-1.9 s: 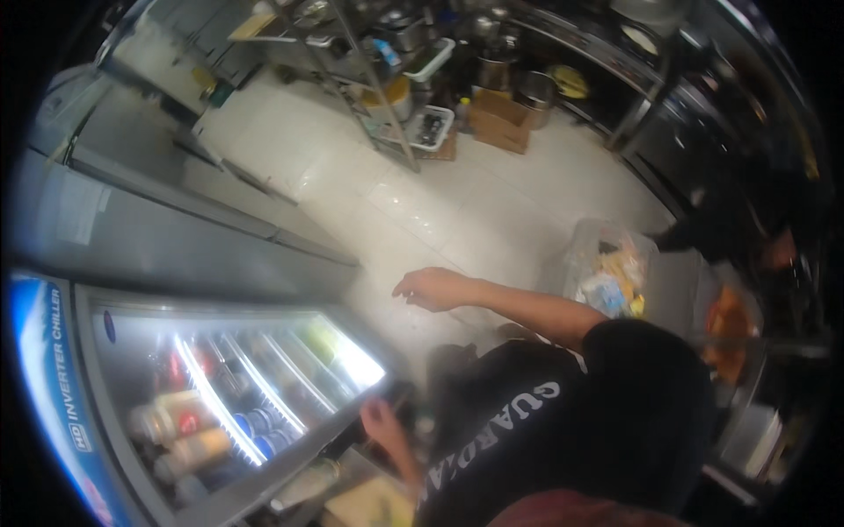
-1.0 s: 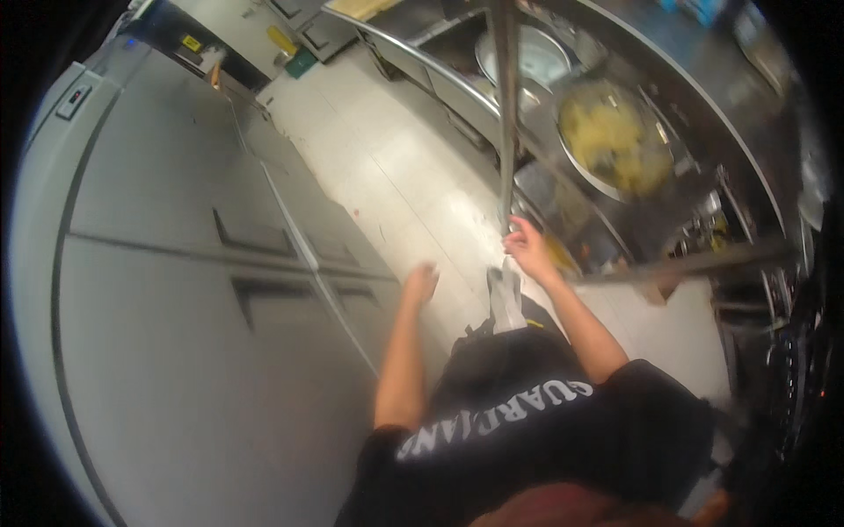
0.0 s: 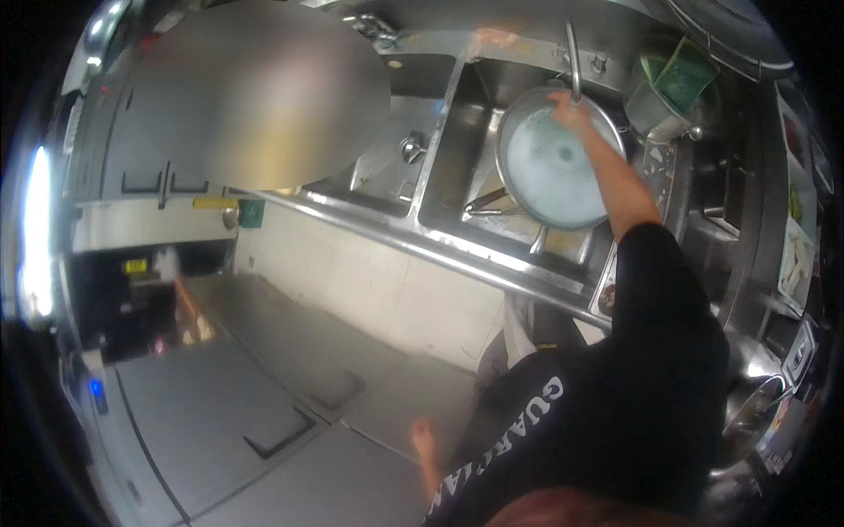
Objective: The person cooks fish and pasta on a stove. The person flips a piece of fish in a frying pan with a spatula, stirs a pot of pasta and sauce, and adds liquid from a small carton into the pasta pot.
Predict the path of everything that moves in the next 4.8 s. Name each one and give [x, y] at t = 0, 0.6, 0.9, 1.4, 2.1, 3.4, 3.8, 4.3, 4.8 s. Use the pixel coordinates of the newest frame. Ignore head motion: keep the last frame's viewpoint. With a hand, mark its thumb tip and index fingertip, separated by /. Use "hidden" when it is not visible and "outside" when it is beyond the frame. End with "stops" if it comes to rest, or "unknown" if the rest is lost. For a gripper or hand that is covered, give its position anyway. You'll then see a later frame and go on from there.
white kitchen towel: [518, 329] [518, 329] [518, 329] [518, 329] [518, 329] [518, 329] [643, 311] [739, 287] [787, 269]
left hand: [426, 420]/[428, 418] [406, 331]/[402, 322] [477, 321]/[477, 309] [593, 382]/[594, 371] [742, 341]/[741, 335] [822, 214]/[819, 209] [818, 211]/[814, 208] [817, 206]/[811, 204] [817, 202]/[813, 199]
right hand: [558, 107]/[557, 98] [554, 131]/[554, 126] [515, 213]/[521, 192] [655, 424]/[663, 412] [760, 389]/[766, 383] unknown

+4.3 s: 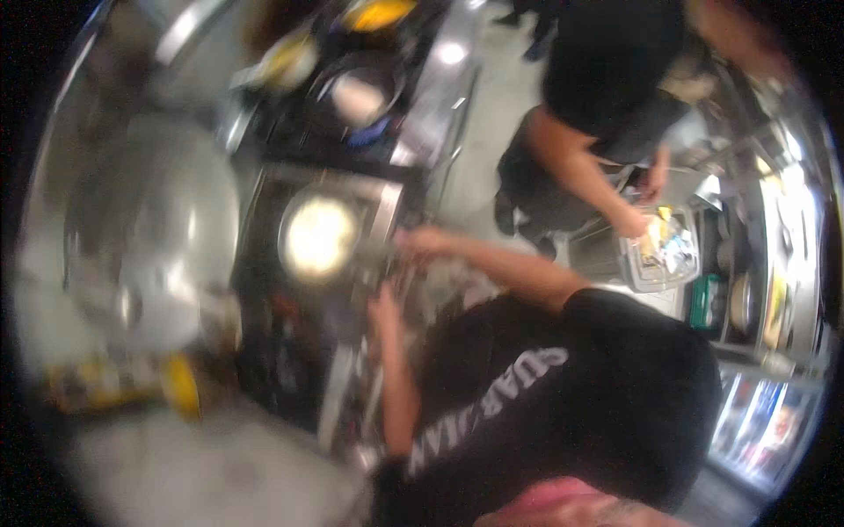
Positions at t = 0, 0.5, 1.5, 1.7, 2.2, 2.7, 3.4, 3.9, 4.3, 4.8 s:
frying pan of pasta in white sauce: [319, 236] [322, 228] [324, 221] [330, 216] [316, 228] [315, 225] [351, 248] [349, 241] [347, 237] [339, 243]
metal tongs: [373, 245] [372, 237] [372, 237] [372, 237] [372, 237] [372, 237] [391, 256] [385, 259] [373, 247] [380, 248]
white kitchen towel: [495, 438] [481, 298] [524, 220] [526, 184] [526, 201] [501, 233] [430, 268] [423, 266] [404, 256] [415, 253]
left hand: [384, 285]/[385, 288] [378, 292]/[376, 295] [404, 273]/[397, 267] [422, 260]/[417, 255] [391, 283]/[382, 280] [366, 290]/[367, 295] [407, 318]/[405, 320] [411, 309]/[410, 311] [406, 307]/[404, 309] [402, 308]/[398, 309]
right hand: [399, 236]/[402, 252] [473, 283]/[476, 278] [491, 196]/[489, 196] [499, 188]/[497, 186] [493, 205]/[487, 183] [472, 241]/[459, 218] [419, 262]/[419, 262] [413, 258]/[420, 252] [399, 255]/[413, 246] [422, 250]/[428, 248]

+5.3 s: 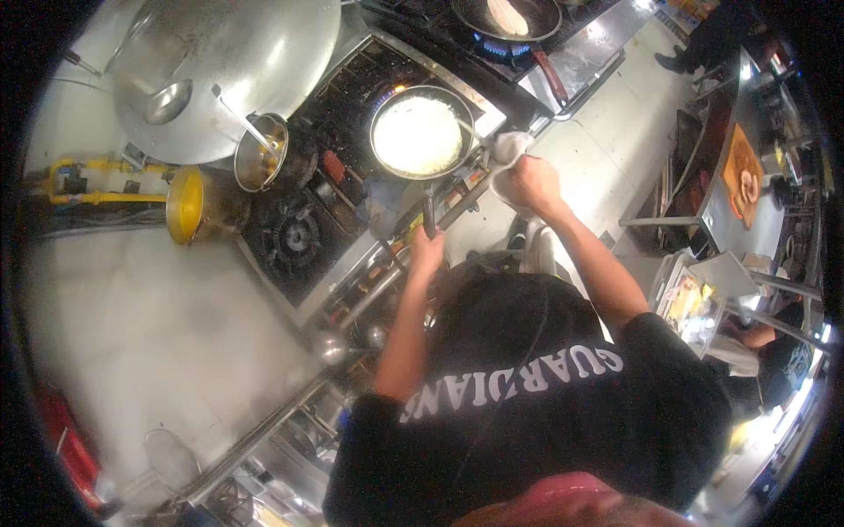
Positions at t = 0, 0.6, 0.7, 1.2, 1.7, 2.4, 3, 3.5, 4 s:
frying pan of pasta in white sauce: [422, 133] [409, 101] stops
metal tongs: [481, 142] [439, 130] stops
white kitchen towel: [510, 165] [543, 179] [544, 209] [554, 263] [537, 196] stops
slotted metal spatula: hidden hidden hidden [427, 354] [434, 354] [431, 341] [425, 311] [662, 114] outside
left hand: [442, 228]/[436, 227] [439, 187]/[421, 181] [431, 203]/[407, 191] [384, 335]/[376, 336] [417, 352]/[411, 350] [447, 335]/[423, 335] [381, 307]/[384, 296] [653, 64]/[648, 43] [657, 43]/[653, 27]
right hand: [513, 178]/[520, 179] [545, 181]/[543, 177] [572, 199]/[567, 199] [608, 240]/[608, 240] [584, 217]/[585, 214] [606, 262]/[606, 254] [538, 218]/[536, 201] [661, 182]/[667, 173] [710, 39]/[708, 42]

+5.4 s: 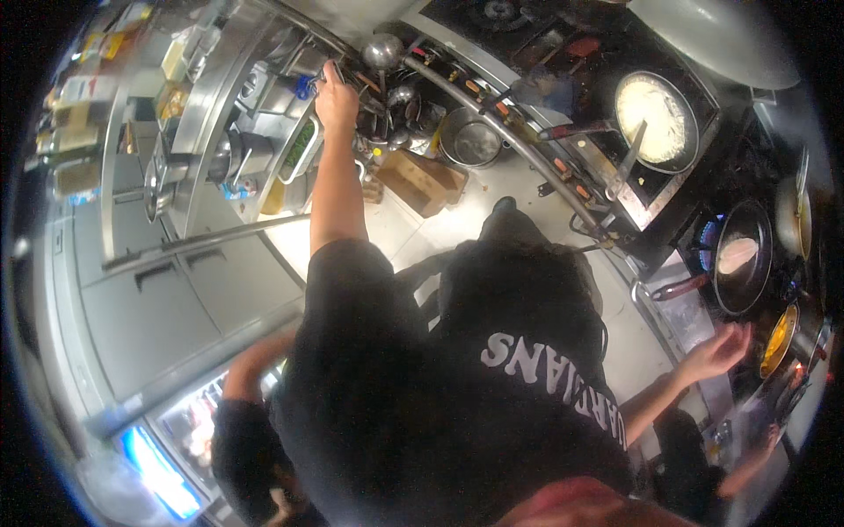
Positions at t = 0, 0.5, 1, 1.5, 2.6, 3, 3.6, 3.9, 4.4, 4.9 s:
frying pan of pasta in white sauce: [657, 121] [657, 121] [653, 112] [642, 128] [636, 113] [639, 123] [641, 123] [641, 128] [637, 118] [638, 121]
metal tongs: [628, 159] [628, 159] [645, 155] [641, 167] [624, 174] [614, 169] [631, 166] [620, 155] [627, 160] [617, 176]
left hand: [345, 86]/[329, 62] [365, 85]/[352, 66] [576, 137]/[575, 121] [569, 168]/[565, 157] [557, 137]/[551, 129] [557, 138]/[550, 132] [565, 153]/[556, 144] [558, 148]/[550, 139] [561, 146]/[552, 140] [561, 153]/[551, 140]
right hand: [731, 328]/[746, 328] [691, 299]/[703, 294] [629, 173]/[635, 182] [622, 183]/[632, 184] [618, 201]/[627, 203] [611, 190]/[614, 197] [620, 188]/[625, 196] [607, 179]/[614, 183] [618, 186]/[626, 190] [612, 199]/[622, 198]

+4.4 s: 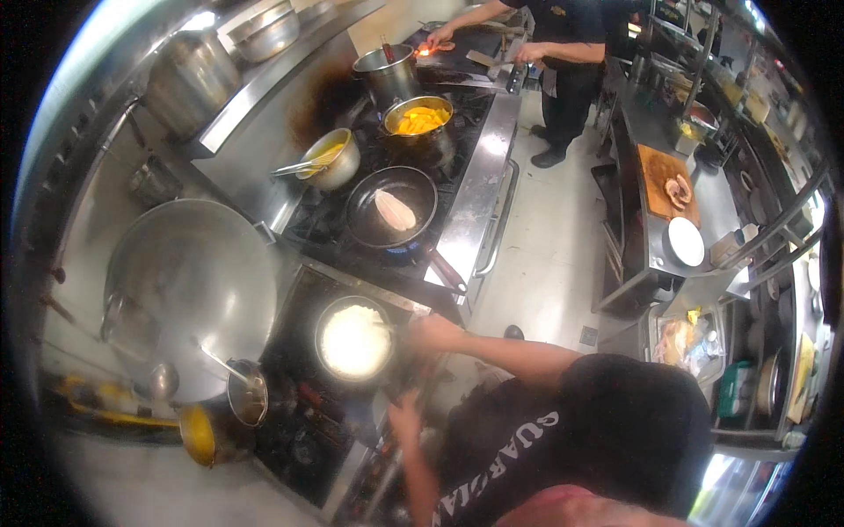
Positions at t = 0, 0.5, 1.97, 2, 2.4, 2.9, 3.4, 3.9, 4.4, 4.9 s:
metal tongs: [396, 328] [413, 332] [423, 326] [423, 330] [401, 324] [386, 348] stops
left hand: [405, 394]/[404, 399] [411, 393]/[405, 399] [411, 386]/[408, 392] [413, 386]/[409, 392] [414, 385]/[408, 386] [396, 387]/[393, 387] [384, 387]/[383, 391] [387, 389]/[388, 392] [389, 388]/[375, 391] [386, 391]/[387, 395]
right hand: [415, 345]/[416, 333] [426, 348]/[423, 337] [428, 344]/[426, 335] [429, 345]/[427, 336] [405, 344]/[407, 338] [508, 341]/[515, 336] [664, 256]/[660, 269] [656, 259]/[671, 257] [658, 261]/[659, 267] [655, 259]/[656, 268]

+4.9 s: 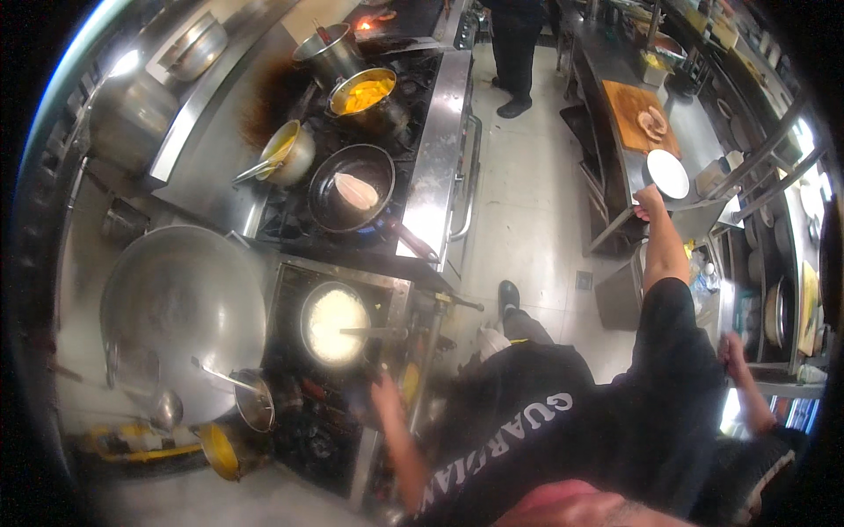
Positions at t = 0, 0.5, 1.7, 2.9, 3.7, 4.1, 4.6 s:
metal tongs: [373, 332] [373, 332] [386, 295] [400, 308] [379, 314] stops
left hand: [385, 372]/[387, 376] [383, 370]/[376, 372] [410, 366]/[413, 365] [409, 366]/[410, 371] [396, 377]/[396, 381] [392, 375]/[394, 379] [412, 360]/[410, 364]
right hand: [637, 194]/[640, 204] [604, 210]/[629, 206] [396, 313]/[401, 305] [408, 313]/[402, 307] [386, 318]/[389, 312] [404, 303]/[394, 300] [388, 315]/[392, 313]

